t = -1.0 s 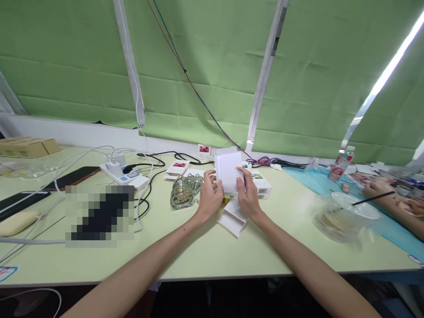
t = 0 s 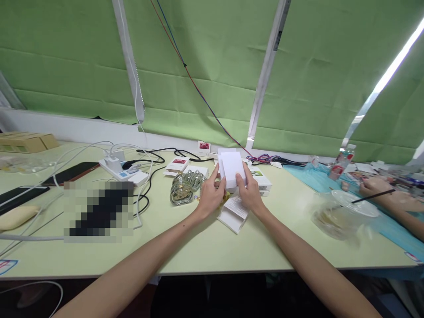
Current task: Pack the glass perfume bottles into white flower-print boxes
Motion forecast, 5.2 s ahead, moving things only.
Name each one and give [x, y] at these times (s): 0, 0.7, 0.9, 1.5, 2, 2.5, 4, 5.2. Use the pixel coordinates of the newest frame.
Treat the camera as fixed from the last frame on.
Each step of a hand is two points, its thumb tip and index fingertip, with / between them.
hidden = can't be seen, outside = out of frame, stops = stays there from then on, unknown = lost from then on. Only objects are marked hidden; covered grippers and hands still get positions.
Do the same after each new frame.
right hand: [237, 173]/[241, 160] [237, 173]/[240, 160] [237, 174]/[240, 160] [237, 174]/[240, 160] [236, 174]/[240, 160] [237, 174]/[241, 160] [224, 189]/[240, 158] [224, 187]/[241, 159]

